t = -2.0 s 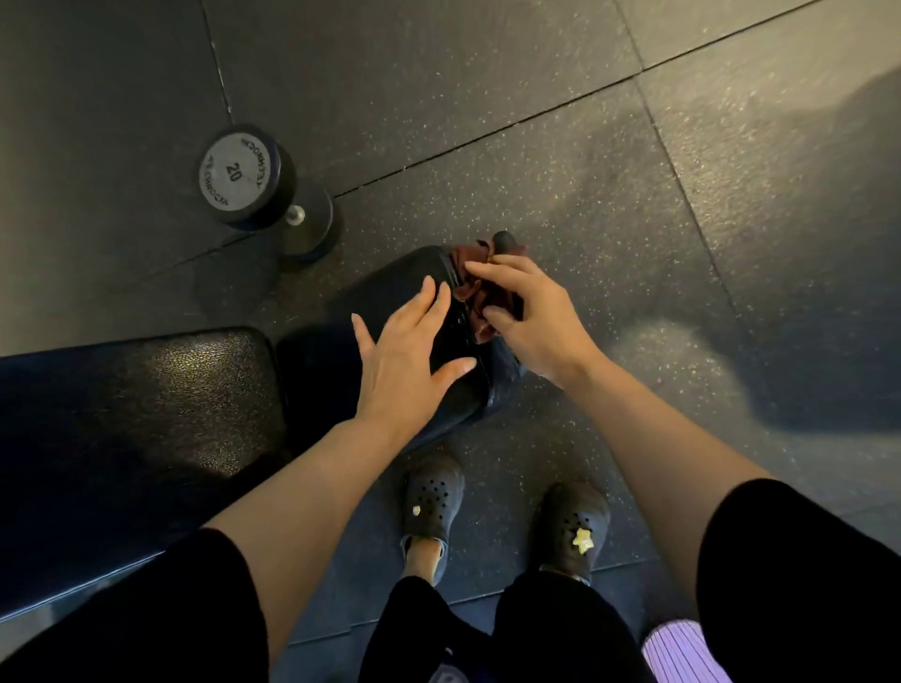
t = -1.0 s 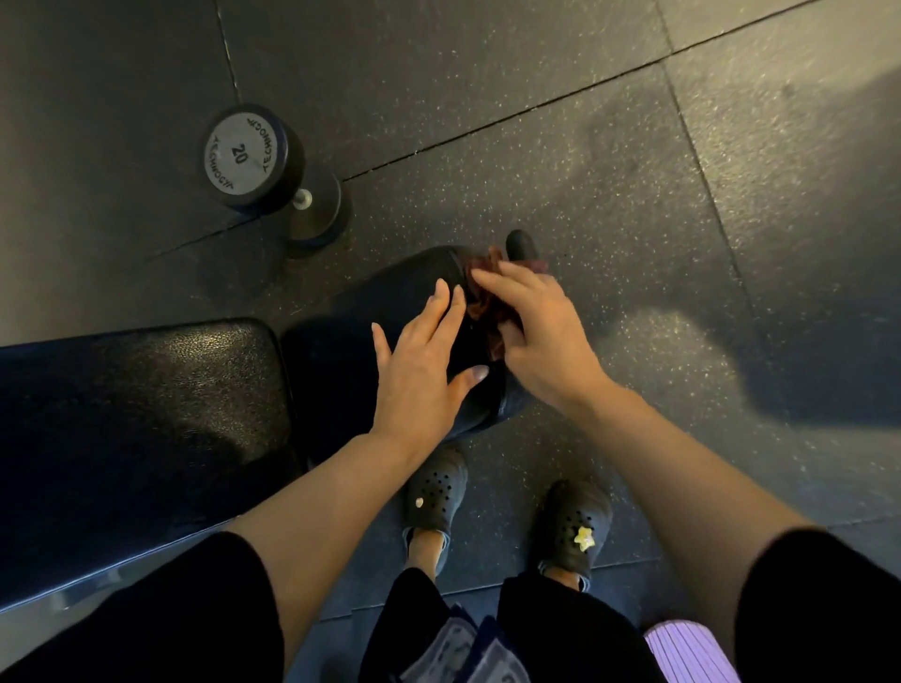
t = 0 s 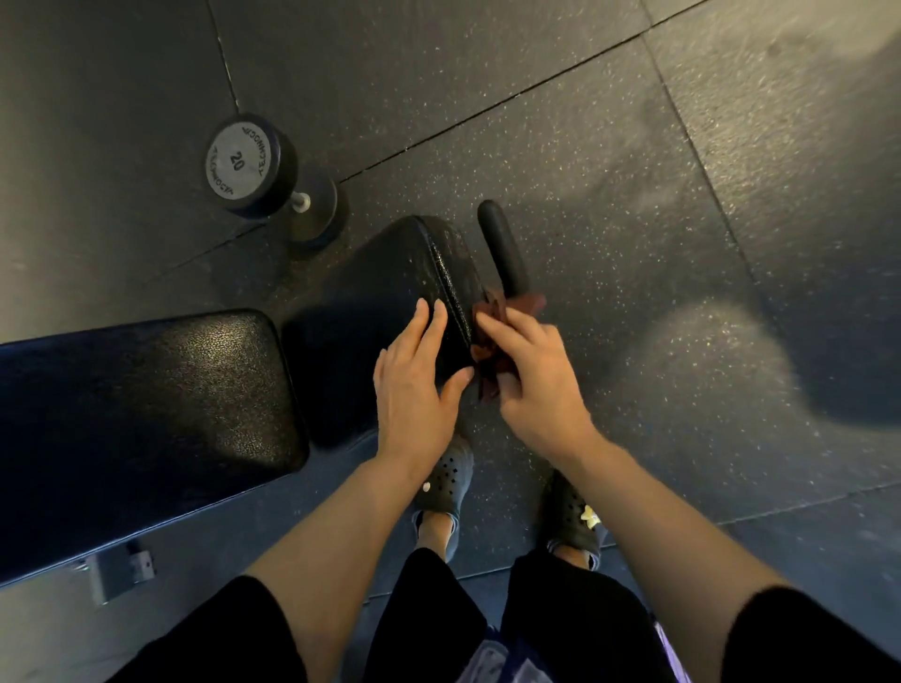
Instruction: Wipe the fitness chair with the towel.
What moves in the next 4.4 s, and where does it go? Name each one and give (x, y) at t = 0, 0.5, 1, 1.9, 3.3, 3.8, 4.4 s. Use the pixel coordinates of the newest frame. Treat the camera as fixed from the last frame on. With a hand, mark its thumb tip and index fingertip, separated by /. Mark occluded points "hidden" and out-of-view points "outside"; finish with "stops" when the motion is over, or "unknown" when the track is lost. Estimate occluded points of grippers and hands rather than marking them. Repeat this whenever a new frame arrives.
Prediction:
dark reddish-brown towel: (498, 338) (499, 270) (454, 234) (392, 286) (476, 216) (441, 228) (496, 322)
left hand: (463, 369)/(435, 299) (466, 363)/(433, 299) (450, 320)/(409, 261) (377, 299)/(360, 261) (456, 320)/(429, 265) (464, 331)/(428, 267) (445, 351)/(428, 316)
right hand: (507, 381)/(482, 320) (501, 302)/(496, 240) (477, 261)/(447, 208) (413, 339)/(391, 265) (462, 247)/(471, 201) (440, 247)/(432, 211) (502, 352)/(485, 313)

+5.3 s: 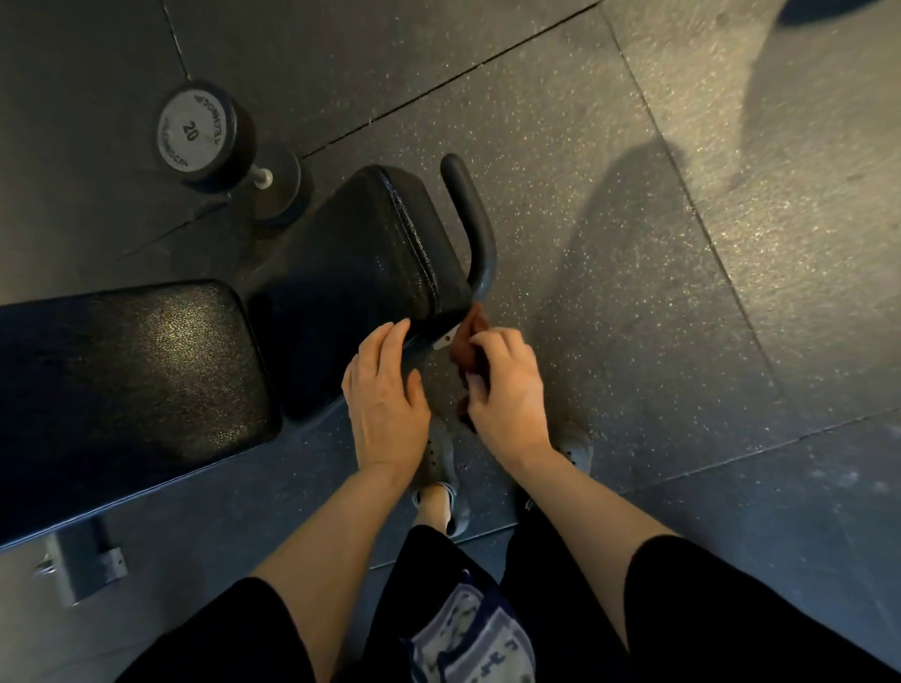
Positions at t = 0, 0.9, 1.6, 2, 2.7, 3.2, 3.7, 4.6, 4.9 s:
dark reddish-brown towel: (472, 348) (356, 408) outside hidden hidden hidden hidden hidden hidden
left hand: (412, 376)/(402, 321) (306, 460)/(315, 415) outside unknown
right hand: (475, 374)/(471, 341) (352, 420)/(361, 395) outside unknown

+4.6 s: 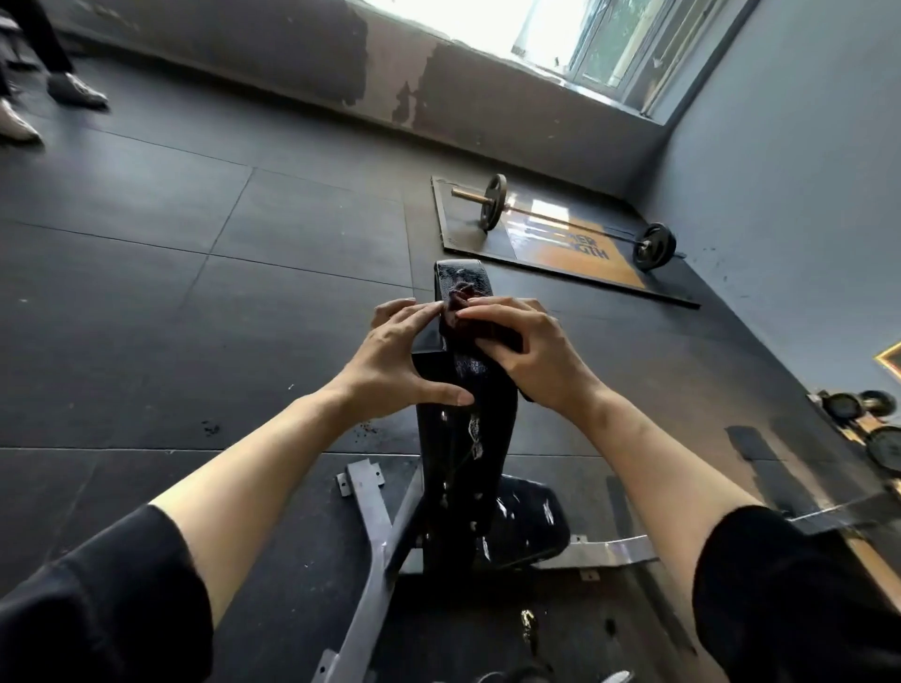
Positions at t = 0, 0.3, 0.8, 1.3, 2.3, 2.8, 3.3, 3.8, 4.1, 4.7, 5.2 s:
dark reddish-brown towel: (476, 318) (474, 316) (505, 276) (457, 280) (454, 278) (497, 362) (498, 471) (495, 447) (501, 482) (487, 421) (476, 416)
left hand: (479, 405)/(446, 295) (472, 398)/(446, 298) (465, 370)/(438, 282) (469, 370)/(442, 296) (473, 363)/(441, 310) (446, 446)/(429, 387) (457, 489)/(450, 421) (457, 495)/(447, 427) (449, 497)/(444, 426) (455, 504)/(445, 432) (460, 503)/(452, 437)
right hand: (476, 341)/(459, 314) (481, 337)/(459, 308) (507, 279)/(497, 239) (472, 307)/(443, 282) (468, 291)/(444, 269) (488, 402)/(483, 363) (512, 493)/(481, 475) (499, 481)/(476, 459) (533, 498)/(492, 480) (495, 469)/(476, 447) (491, 462)/(470, 437)

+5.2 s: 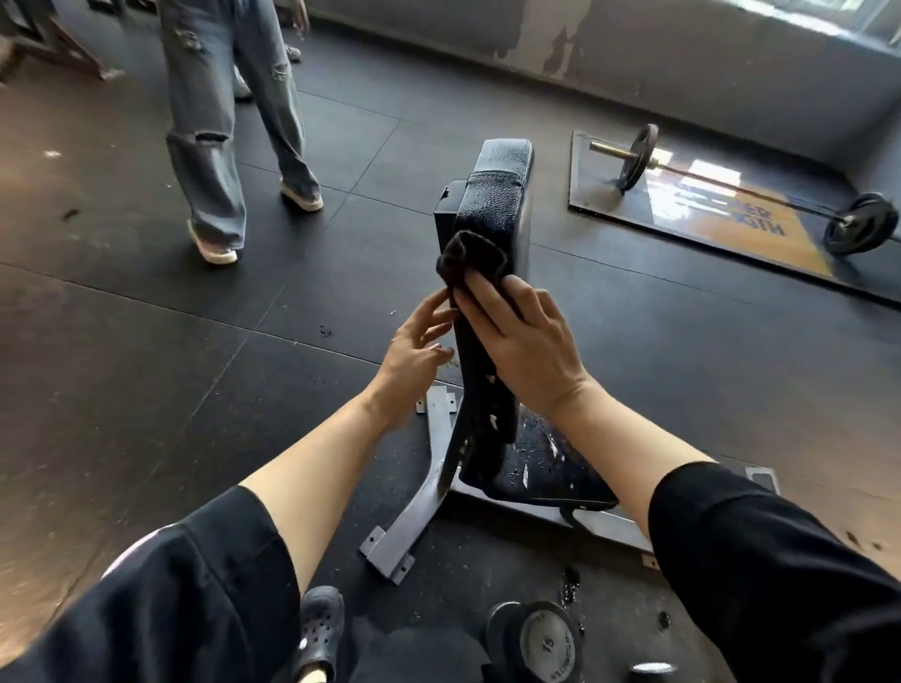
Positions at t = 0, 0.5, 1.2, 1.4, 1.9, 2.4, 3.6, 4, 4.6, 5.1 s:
dark reddish-brown towel: (473, 268) (476, 306) (490, 308) (497, 367) (483, 365) (461, 310) (462, 272) (471, 343) (458, 350) (463, 323)
left hand: (452, 355)/(454, 292) (453, 366)/(458, 316) (450, 367)/(456, 314) (449, 384)/(464, 333) (458, 406)/(470, 360) (451, 379)/(461, 326) (443, 352)/(447, 300) (441, 361)/(438, 304) (446, 372)/(442, 335) (483, 338)/(452, 309)
right hand: (484, 318)/(462, 284) (498, 342)/(474, 316) (500, 342)/(485, 313) (511, 392)/(493, 367) (501, 398)/(482, 367) (482, 338)/(467, 310) (480, 295)/(465, 263) (487, 359)/(475, 337) (479, 379)/(468, 346) (514, 381)/(531, 349)

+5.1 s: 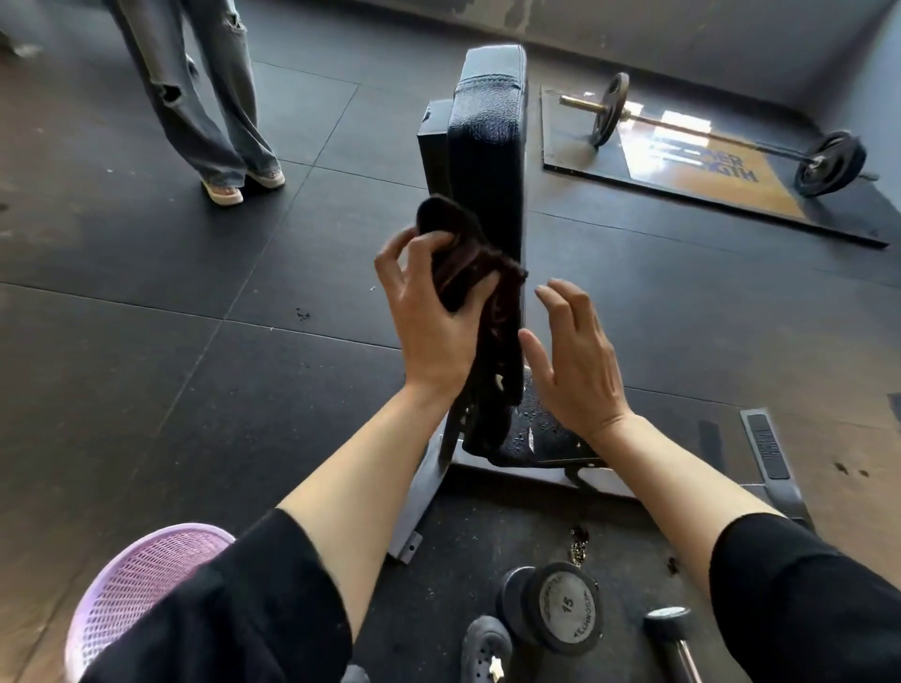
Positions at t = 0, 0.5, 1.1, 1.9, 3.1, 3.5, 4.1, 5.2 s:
dark reddish-brown towel: (465, 260) (463, 286) (484, 287) (477, 358) (505, 386) (493, 387) (488, 426) (500, 426)
left hand: (490, 277)/(451, 245) (475, 305)/(450, 268) (497, 306)/(482, 280) (482, 367)/(472, 345) (505, 390)/(498, 368) (491, 396)/(480, 382) (487, 430)/(475, 415) (500, 425)/(496, 413)
right hand: (527, 326)/(543, 289) (532, 331)/(525, 280) (533, 339)/(524, 286) (539, 352)/(525, 296) (539, 403)/(525, 351) (541, 400)/(525, 351) (527, 400)/(523, 349) (528, 402)/(523, 351)

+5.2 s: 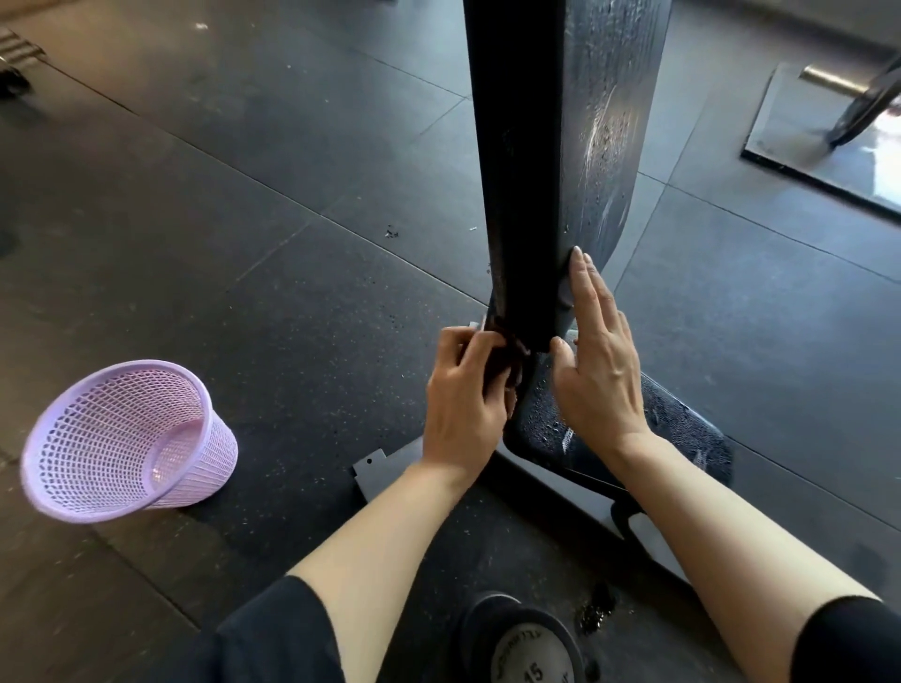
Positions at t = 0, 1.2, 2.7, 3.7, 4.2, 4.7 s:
dark reddish-brown towel: (501, 362) (499, 359) (492, 434) (480, 430) (499, 410) (519, 456)
left hand: (504, 362)/(502, 340) (507, 379)/(505, 357) (490, 433)/(486, 417) (475, 444)/(474, 428) (500, 428)/(495, 414) (529, 461)/(512, 442)
right hand: (563, 346)/(579, 249) (558, 425)/(563, 349) (522, 457)/(535, 383) (536, 460)/(546, 387) (539, 467)/(545, 393) (519, 485)/(520, 427)

